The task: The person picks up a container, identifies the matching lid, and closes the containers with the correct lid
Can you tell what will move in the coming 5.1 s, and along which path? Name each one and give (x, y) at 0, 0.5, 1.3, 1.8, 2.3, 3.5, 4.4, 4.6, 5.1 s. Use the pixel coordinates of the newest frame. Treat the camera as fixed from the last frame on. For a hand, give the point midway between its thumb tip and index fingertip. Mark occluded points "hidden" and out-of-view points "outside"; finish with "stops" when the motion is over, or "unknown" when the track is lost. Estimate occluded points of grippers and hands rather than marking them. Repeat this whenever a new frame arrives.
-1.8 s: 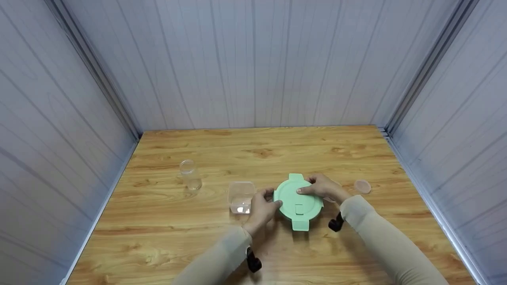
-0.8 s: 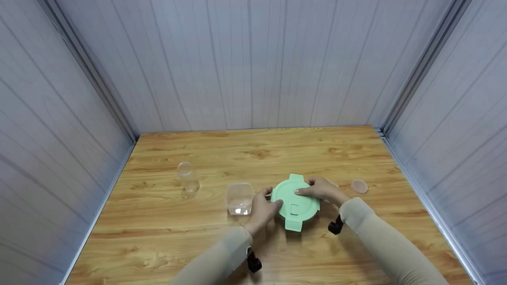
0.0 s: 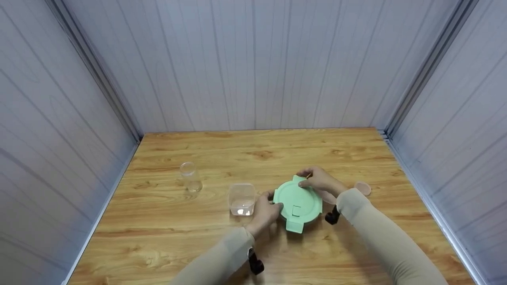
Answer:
left hand: (276, 197) (274, 191) (274, 191) (272, 186) stops
right hand: (295, 178) (303, 180) (308, 180) (314, 186) stops

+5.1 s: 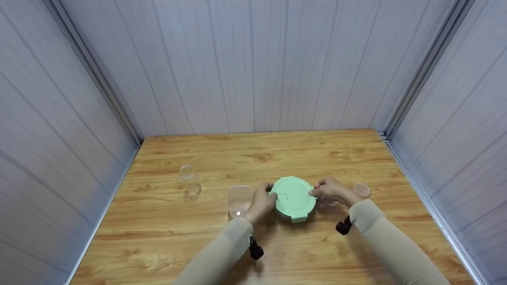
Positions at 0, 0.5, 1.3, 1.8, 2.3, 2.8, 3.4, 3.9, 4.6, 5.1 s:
right hand: (309, 190) (311, 191) (310, 191) (309, 191) (303, 183) (295, 179) stops

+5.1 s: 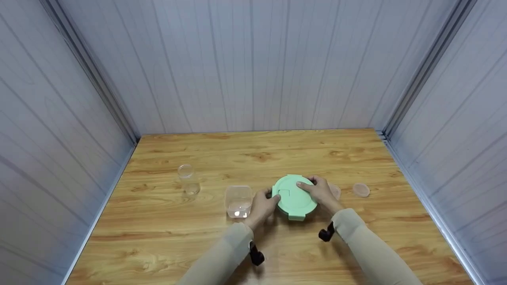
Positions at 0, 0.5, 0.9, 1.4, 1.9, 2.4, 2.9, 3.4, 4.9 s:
round container with green clip lid: (295, 197) (295, 197) (296, 197) (296, 198) (296, 197) (295, 192) (294, 178) (291, 173) (291, 170)
left hand: (274, 189) (273, 189) (271, 188) (273, 188) (274, 189) (273, 186) (271, 173) (268, 167) (269, 167)
right hand: (297, 180) (297, 179) (303, 181) (308, 188) (309, 190) (308, 183) (308, 170) (306, 166) (307, 162)

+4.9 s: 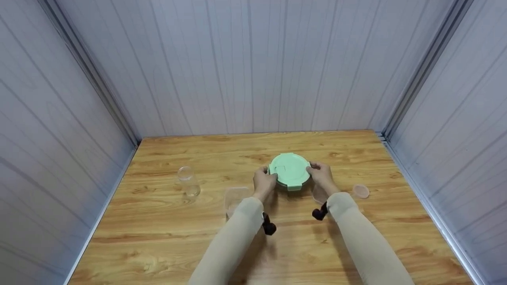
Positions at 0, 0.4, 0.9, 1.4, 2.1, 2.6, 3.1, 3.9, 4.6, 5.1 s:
left hand: (269, 169) (271, 170) (271, 171) (270, 173) (259, 178) (251, 180) (242, 181) (231, 189) (230, 197) (233, 198)
right hand: (307, 163) (306, 163) (306, 163) (306, 164) (306, 163) (306, 163) (306, 165) (315, 168) (324, 178) (327, 183)

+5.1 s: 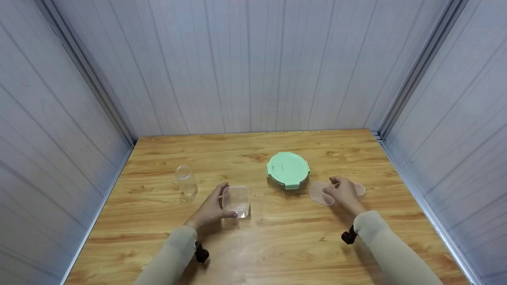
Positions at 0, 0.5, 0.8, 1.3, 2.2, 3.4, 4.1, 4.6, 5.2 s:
clear square plastic container: (236, 202) (238, 202) (241, 202) (252, 204) (267, 215) (271, 219) stops
left hand: (231, 197) (234, 198) (238, 198) (248, 200) (264, 211) (268, 218) (268, 218) (267, 214) (266, 203)

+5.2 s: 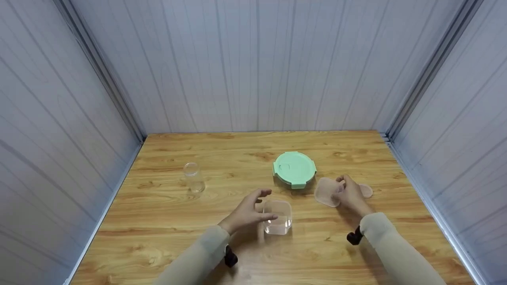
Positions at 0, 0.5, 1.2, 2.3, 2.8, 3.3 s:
translucent square lid: (329, 192) (329, 193) (327, 192) (324, 179) (314, 174) (304, 173)
left hand: (272, 202) (273, 194) (272, 187) (274, 175) (271, 171) (269, 171)
right hand: (332, 187) (332, 188) (331, 191) (326, 178) (316, 173) (306, 171)

